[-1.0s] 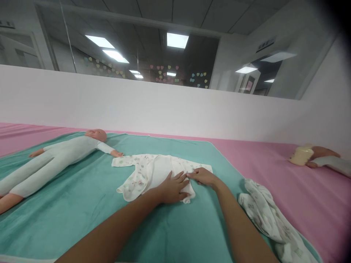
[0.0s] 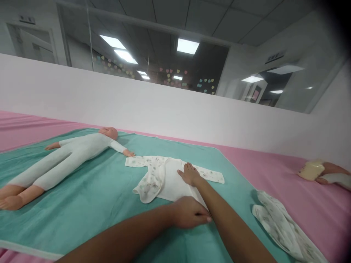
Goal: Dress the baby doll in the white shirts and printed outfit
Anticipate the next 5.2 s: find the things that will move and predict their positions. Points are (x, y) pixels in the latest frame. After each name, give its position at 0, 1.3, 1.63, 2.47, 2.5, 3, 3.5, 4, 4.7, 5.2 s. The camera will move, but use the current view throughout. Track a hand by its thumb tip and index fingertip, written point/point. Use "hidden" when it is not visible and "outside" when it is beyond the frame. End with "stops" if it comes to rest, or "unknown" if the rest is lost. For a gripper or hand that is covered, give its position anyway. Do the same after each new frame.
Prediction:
left hand: (208, 220)/(206, 221) (146, 180)/(143, 176) (143, 179)/(141, 178) (139, 164)/(140, 160) (139, 163)/(139, 160) (146, 164)/(143, 167) (156, 182)/(150, 182) (147, 176)/(141, 178) (156, 178)/(158, 170) (157, 191)/(159, 172)
right hand: (178, 170)/(186, 164) (168, 166)/(168, 171) (169, 167)/(169, 169) (170, 166)/(168, 167) (170, 166)/(169, 168) (172, 168)/(172, 166) unknown

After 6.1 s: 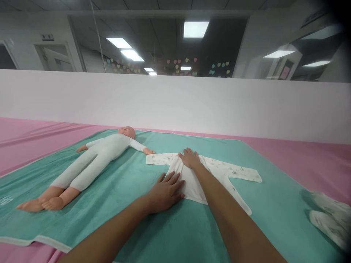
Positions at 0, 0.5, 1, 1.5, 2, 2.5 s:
right hand: (180, 153)/(185, 149) (187, 152)/(191, 148) (193, 157)/(195, 152) (198, 166)/(198, 158) (202, 162)/(204, 156) (212, 172)/(215, 163)

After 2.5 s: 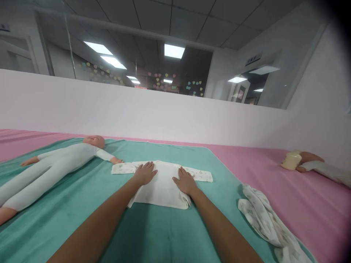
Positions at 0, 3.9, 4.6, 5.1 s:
white printed baby shirt: (162, 184) (139, 183) stops
baby doll with white body: (65, 160) (166, 177) (166, 181) (164, 180)
left hand: (157, 171)/(155, 164) (135, 160)/(136, 163) (136, 162)/(136, 156) (144, 170)/(142, 167)

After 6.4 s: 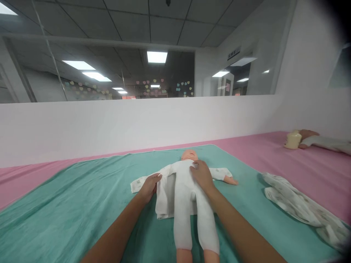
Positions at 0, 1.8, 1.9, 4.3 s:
white printed baby shirt: (167, 193) (156, 196) (149, 180) (160, 179)
baby doll with white body: (188, 183) (176, 187) (175, 189) hidden
left hand: (164, 176)/(165, 176) (168, 165)/(171, 165) (178, 167)/(182, 169) (184, 177)/(184, 183)
right hand: (192, 167)/(193, 164) (186, 182)/(187, 175) (185, 180)/(185, 175) unknown

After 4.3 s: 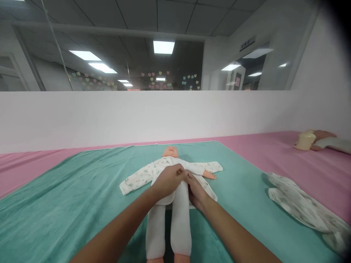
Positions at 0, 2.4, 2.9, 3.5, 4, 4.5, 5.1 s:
white printed baby shirt: (159, 172) hidden (166, 171) (182, 175) (179, 172) (173, 173) (176, 174)
left hand: (184, 172)/(184, 178) (194, 166)/(192, 166) (197, 167)/(198, 164) (186, 164)/(186, 162) (172, 167)/(174, 171) (157, 165)/(156, 169) (176, 163)/(176, 158)

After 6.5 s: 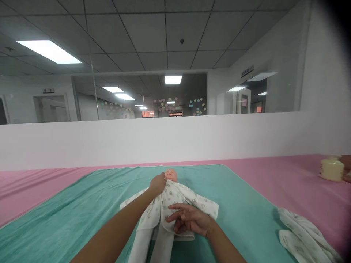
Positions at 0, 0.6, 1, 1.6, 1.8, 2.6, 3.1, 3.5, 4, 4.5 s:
white printed baby shirt: (170, 197) (168, 203) (162, 202) (157, 199) (157, 200) (163, 207) (166, 215) stops
white printed baby pants: (307, 238) (307, 238) (307, 238) (307, 238) (307, 238) (307, 238) outside hidden hidden hidden
left hand: (166, 178)/(165, 179) (163, 179)/(164, 178) (161, 182)/(164, 181) (162, 181)/(163, 181) (162, 179)/(163, 179) (160, 185)/(162, 185) (136, 237)/(141, 231) (146, 261)/(152, 236) unknown
right hand: (182, 217)/(171, 208) (185, 195)/(185, 202) (172, 204)/(179, 213) (164, 216)/(164, 220) (164, 221)/(168, 228) (184, 206)/(181, 198) outside outside unknown

